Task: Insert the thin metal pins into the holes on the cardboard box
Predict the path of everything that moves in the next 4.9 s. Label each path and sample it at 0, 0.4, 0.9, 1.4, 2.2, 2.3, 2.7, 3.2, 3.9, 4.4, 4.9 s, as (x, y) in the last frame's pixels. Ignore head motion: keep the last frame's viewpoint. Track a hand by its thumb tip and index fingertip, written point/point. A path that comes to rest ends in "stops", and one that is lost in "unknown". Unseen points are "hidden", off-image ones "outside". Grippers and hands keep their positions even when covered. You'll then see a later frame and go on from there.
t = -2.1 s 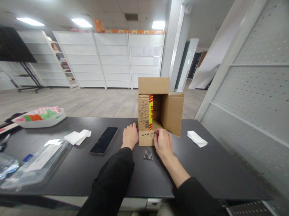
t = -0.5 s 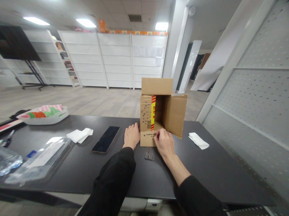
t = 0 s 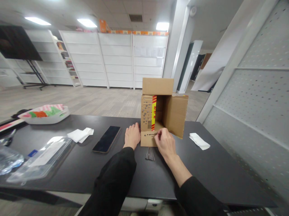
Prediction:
thin metal pin: (156, 134) (156, 134) (156, 135) (156, 134) (158, 134) (159, 134) (161, 134) (158, 143) (155, 156) stops
right hand: (160, 135)/(159, 134) (159, 135)/(158, 133) (158, 136)/(157, 135) (158, 135)/(157, 135) (162, 133)/(160, 132) (162, 133)/(161, 131) (164, 134)/(162, 133) (163, 145)/(161, 145) (159, 161)/(156, 163) (158, 162)/(153, 163) (158, 161)/(153, 161)

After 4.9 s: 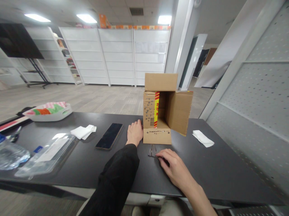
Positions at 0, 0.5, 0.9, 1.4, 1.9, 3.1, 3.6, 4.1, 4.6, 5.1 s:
right hand: (161, 158)/(155, 158) (161, 158)/(156, 157) (161, 158)/(155, 157) (160, 157)/(155, 157) (160, 157)/(155, 157) (160, 157)/(155, 157) (161, 157)/(156, 157) (163, 143)/(160, 143) (164, 132)/(163, 129) (164, 133)/(164, 132)

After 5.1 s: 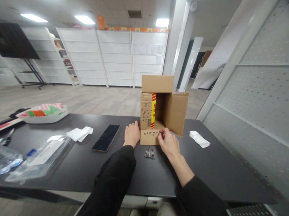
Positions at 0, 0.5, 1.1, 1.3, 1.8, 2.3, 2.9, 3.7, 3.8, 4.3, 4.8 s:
thin metal pin: (159, 133) (159, 133) (159, 133) (159, 133) (159, 133) (158, 132) (159, 135) (155, 155) stops
right hand: (161, 134)/(161, 134) (161, 134)/(160, 134) (161, 133)/(161, 134) (161, 134)/(161, 134) (160, 134)/(160, 134) (161, 133)/(160, 133) (162, 137)/(161, 137) (160, 159)/(158, 162) (160, 160)/(157, 163) stops

